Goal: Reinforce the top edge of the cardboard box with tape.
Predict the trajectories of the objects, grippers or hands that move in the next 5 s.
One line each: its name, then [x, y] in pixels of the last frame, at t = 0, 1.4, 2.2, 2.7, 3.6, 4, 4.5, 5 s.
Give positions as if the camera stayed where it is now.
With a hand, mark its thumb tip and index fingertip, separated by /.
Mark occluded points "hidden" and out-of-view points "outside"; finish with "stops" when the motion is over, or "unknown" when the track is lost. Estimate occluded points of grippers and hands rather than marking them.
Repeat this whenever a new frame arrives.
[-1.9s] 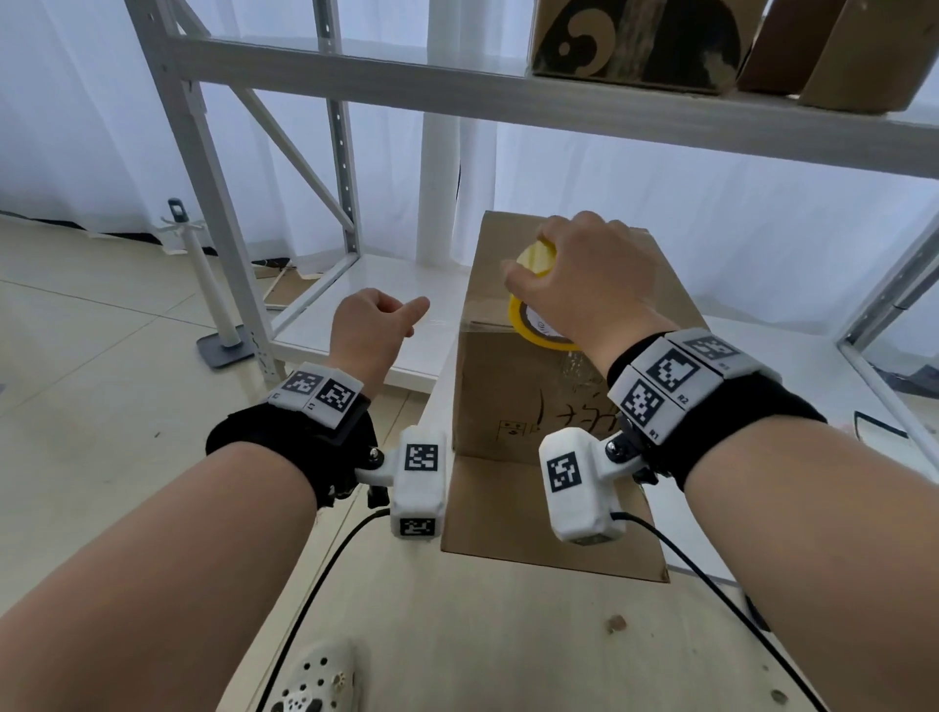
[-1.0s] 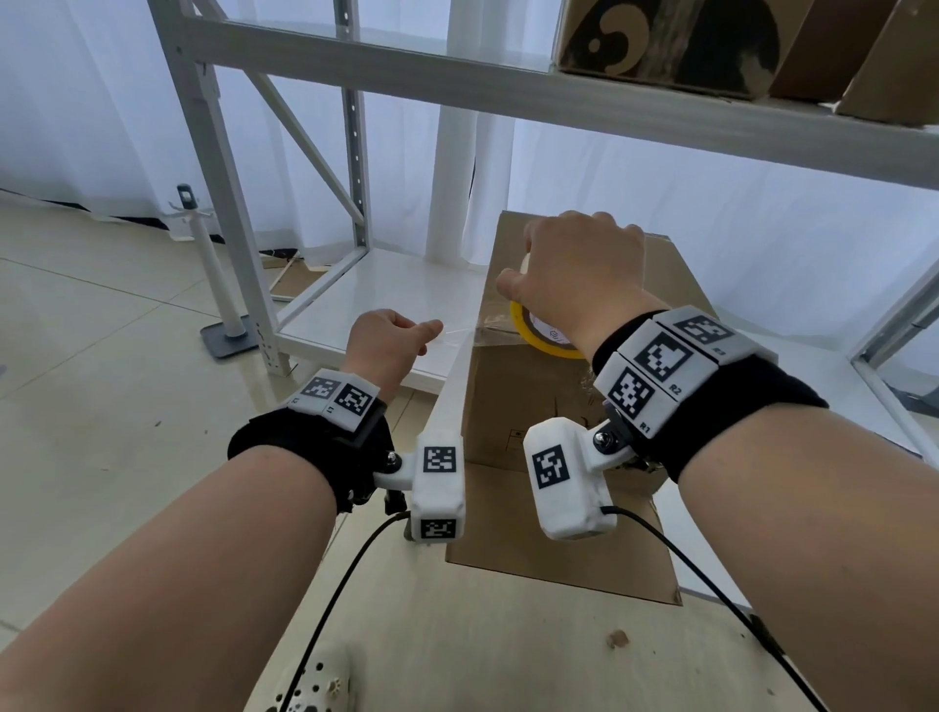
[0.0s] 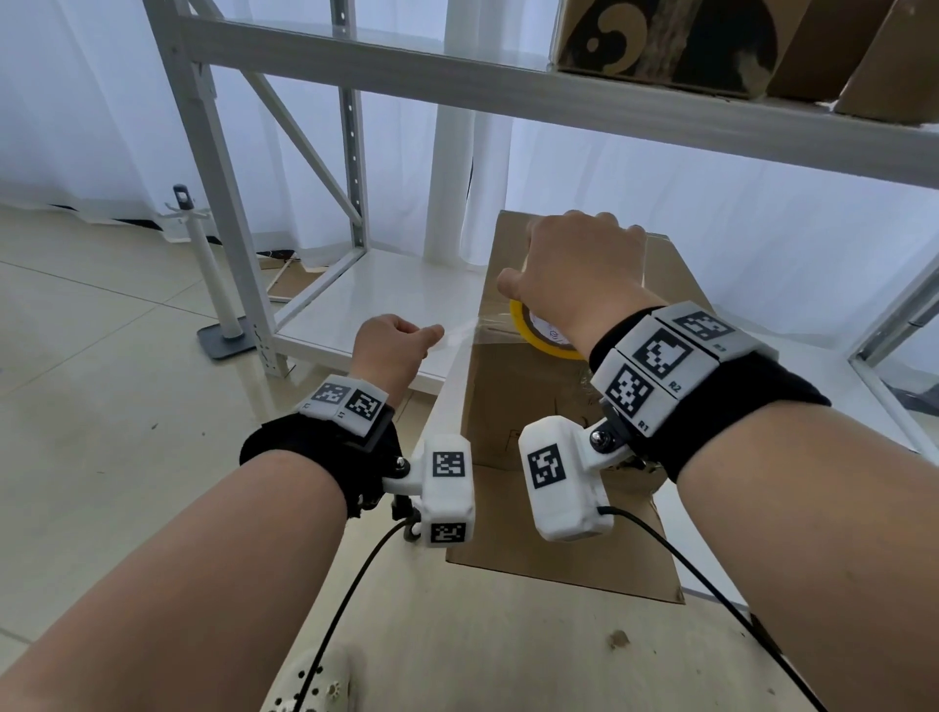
yellow tape roll: [546, 314] [549, 317] [575, 299] [591, 294] [616, 296] [616, 303] [613, 298] [616, 293]
brown cardboard box with handwriting: [565, 373] [565, 373] [565, 373] [594, 378] [604, 384] stops
left hand: [440, 322]/[425, 339] [462, 356]/[444, 386] [456, 372]/[469, 358] [516, 393]/[507, 364] [541, 423]/[506, 346] [519, 397]/[512, 366] [487, 351]/[512, 305] [494, 344]/[514, 313]
right hand: [503, 268]/[539, 251] [507, 272]/[541, 246] [540, 260]/[566, 219] [616, 311]/[618, 328] [638, 317]/[645, 343] [637, 320]/[634, 341] [637, 313]/[697, 249] [648, 284]/[653, 251]

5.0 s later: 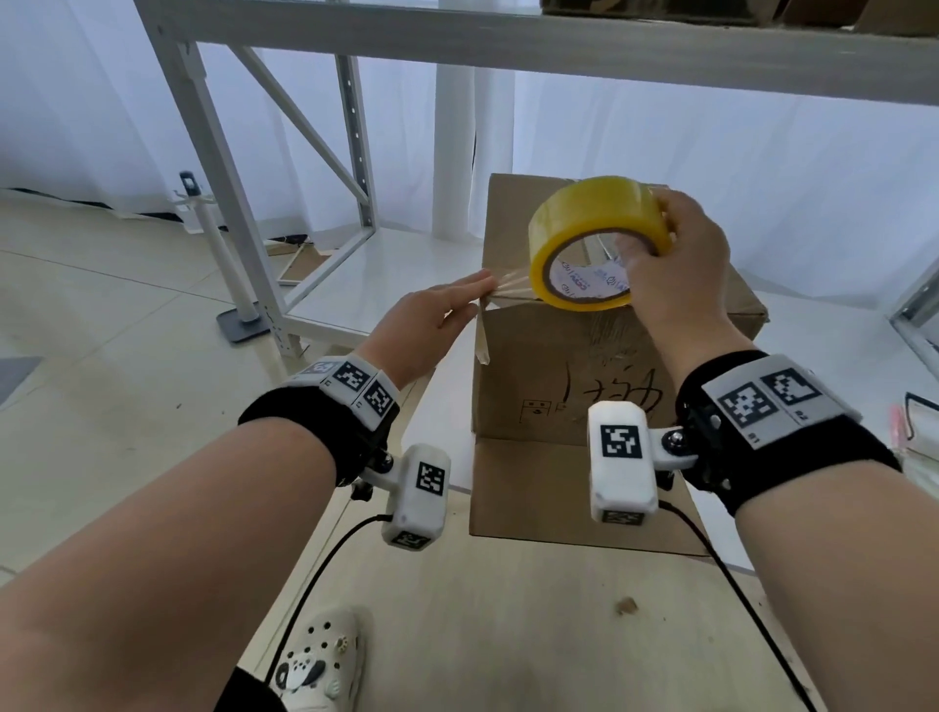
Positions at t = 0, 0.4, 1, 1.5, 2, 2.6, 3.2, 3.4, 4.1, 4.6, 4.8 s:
yellow tape roll: [597, 244] [595, 246] [586, 248] [594, 244] [581, 252] [568, 249] [587, 260] [598, 252] [637, 283] [639, 286] [652, 277]
left hand: [473, 304]/[494, 272] [486, 306]/[498, 272] [492, 327]/[492, 286] [491, 359]/[492, 284] [487, 304]/[497, 281] [489, 308]/[502, 286] [494, 327]/[500, 283] [494, 322]/[499, 279] [497, 323]/[501, 279] [522, 314]/[537, 271] [524, 311]/[535, 274]
right hand: [629, 232]/[634, 195] [617, 224]/[659, 193] [617, 231]/[642, 213] [601, 242]/[638, 240] [615, 229]/[621, 166] [574, 237]/[582, 148] [536, 198]/[582, 174] [545, 198]/[589, 180] [577, 257]/[623, 228] [578, 254]/[623, 222] [577, 226]/[618, 212]

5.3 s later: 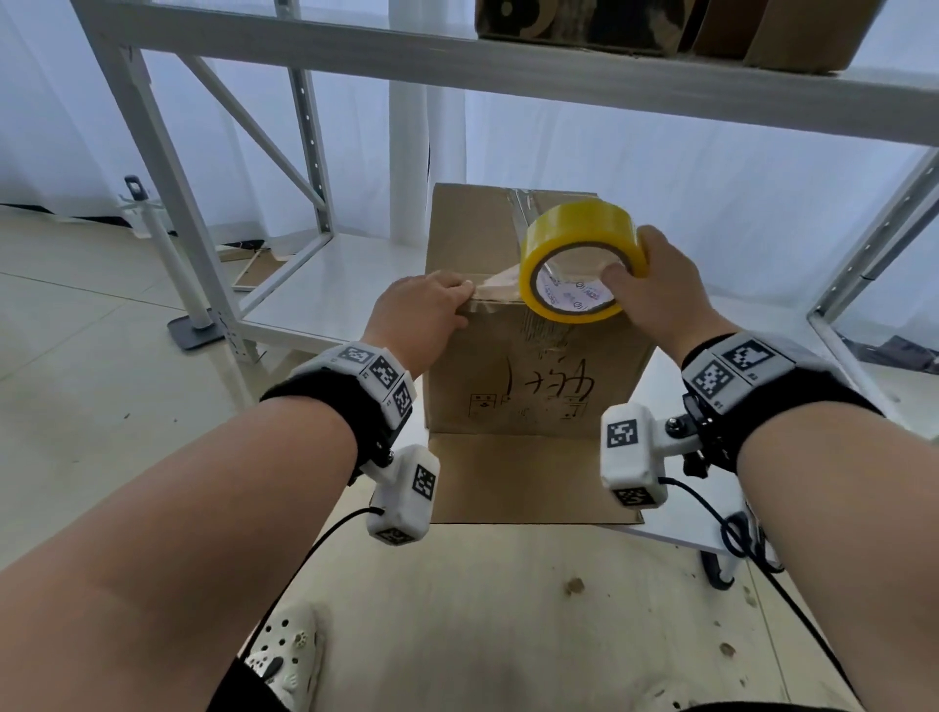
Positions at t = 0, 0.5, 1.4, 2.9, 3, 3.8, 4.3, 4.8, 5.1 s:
yellow tape roll: [581, 261] [551, 267] [573, 266] [557, 266] [580, 253] [592, 285] [596, 285] [577, 278] [604, 274]
brown cardboard box with handwriting: [536, 338] [516, 341] [523, 333] stops
left hand: [464, 310]/[472, 275] [434, 310]/[448, 278] [447, 300]/[459, 273] [475, 318]/[479, 286] [474, 308]/[463, 289] [517, 362]/[510, 284] [503, 327]/[503, 268] [455, 306]/[490, 272] [473, 310]/[494, 272]
right hand: [594, 265]/[608, 263] [569, 289]/[592, 264] [593, 234]/[561, 185] [532, 202]/[574, 224] [548, 189]/[596, 213] [545, 233]/[582, 236] [551, 228]/[585, 224] [546, 217]/[578, 238] [561, 219]/[599, 239]

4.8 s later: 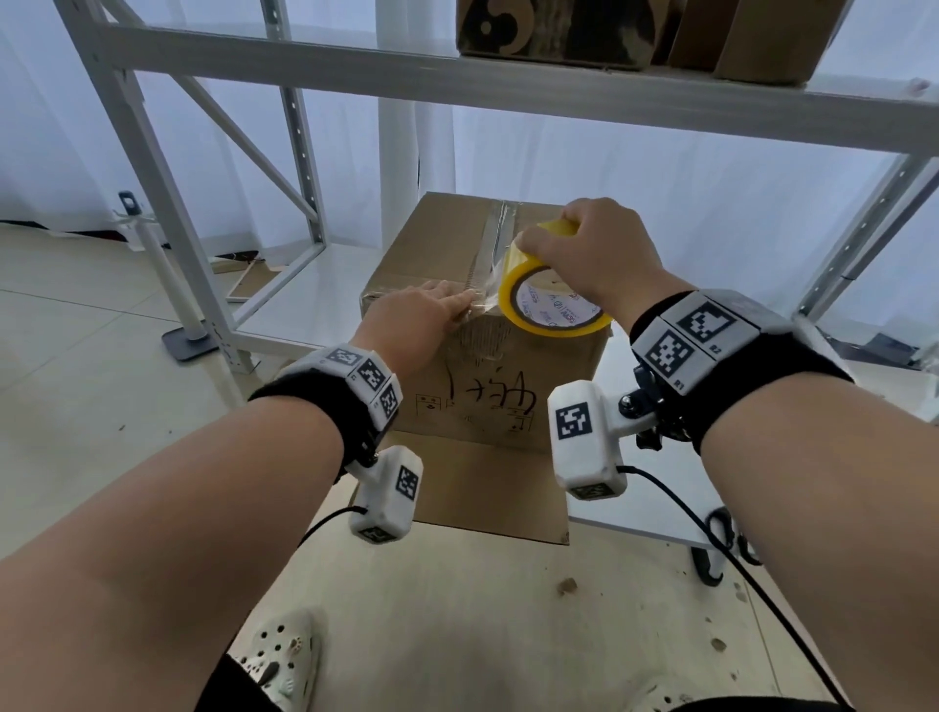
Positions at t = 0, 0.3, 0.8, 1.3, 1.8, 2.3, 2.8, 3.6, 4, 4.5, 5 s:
yellow tape roll: [553, 283] [579, 279] [568, 292] [570, 292] [581, 281] [632, 293] [619, 296] [609, 300] [619, 291] [659, 315] [661, 297]
left hand: [440, 313]/[474, 279] [458, 316]/[477, 279] [508, 359]/[504, 285] [460, 337]/[454, 277] [508, 333]/[508, 283] [505, 335]/[508, 288] [552, 339]/[549, 286] [530, 330]/[538, 302] [544, 341]/[546, 287] [534, 335]/[543, 283] [548, 349]/[553, 280]
right hand: [522, 226]/[554, 245] [536, 228]/[573, 246] [528, 243]/[562, 250] [526, 239]/[556, 240] [547, 226]/[582, 234] [587, 255]/[634, 261] [579, 258]/[615, 261] [577, 242]/[595, 263] [580, 246]/[613, 250] [619, 272]/[659, 280] [613, 257]/[650, 262]

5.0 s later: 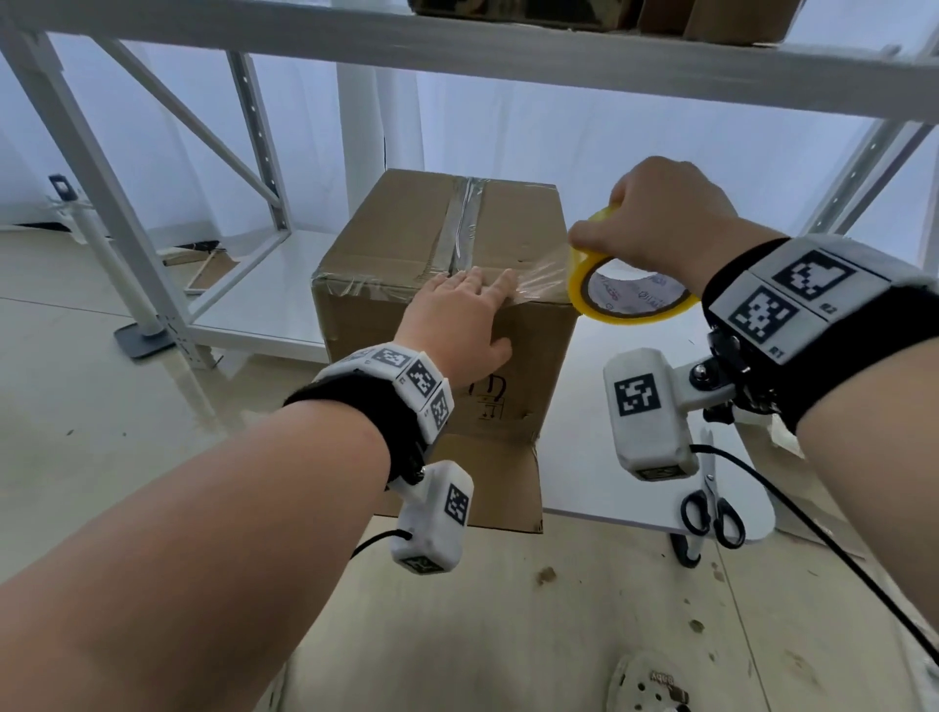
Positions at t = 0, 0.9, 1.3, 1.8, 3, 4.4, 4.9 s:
yellow tape roll: [629, 273] [630, 292] [627, 292] [595, 298] [645, 310] [643, 338] [620, 382]
left hand: [513, 333]/[516, 258] [455, 318]/[442, 253] [509, 309]/[506, 263] [491, 325]/[495, 270] [524, 353]/[526, 274] [538, 339]/[548, 274] [526, 331]/[549, 273]
right hand: [577, 230]/[617, 235] [584, 251]/[617, 263] [584, 251]/[621, 262] [547, 235]/[593, 249] [591, 258]/[624, 254] [602, 277]/[628, 286] [598, 304]/[629, 347]

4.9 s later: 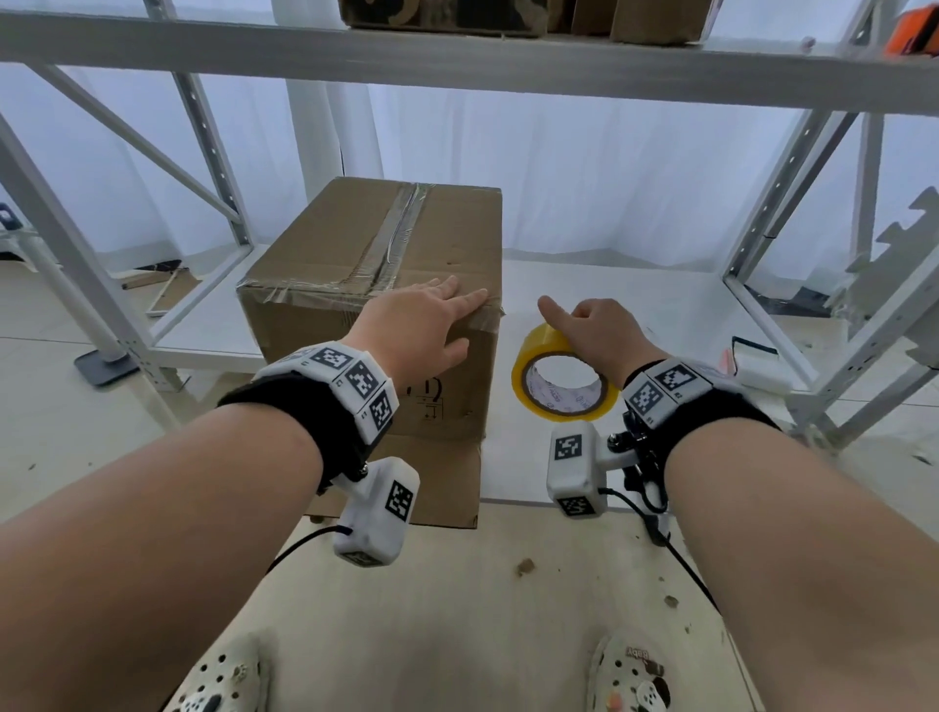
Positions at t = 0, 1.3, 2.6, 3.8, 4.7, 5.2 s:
yellow tape roll: [563, 373] [528, 387] [417, 412] stops
brown cardboard box with handwriting: [377, 308] [372, 310] [411, 286] [406, 295] stops
black-handled scissors: [647, 484] hidden hidden [659, 459] [452, 343] [477, 355]
left hand: [473, 331]/[491, 273] [465, 315]/[485, 271] [364, 311]/[381, 293] [544, 413]/[556, 396] [379, 369]/[350, 352] [392, 363]/[387, 370]
right hand: [541, 299]/[574, 338] [511, 373]/[513, 329] [413, 296]/[414, 284] [651, 480]/[661, 459] [450, 366]/[473, 338] [489, 395]/[495, 358]

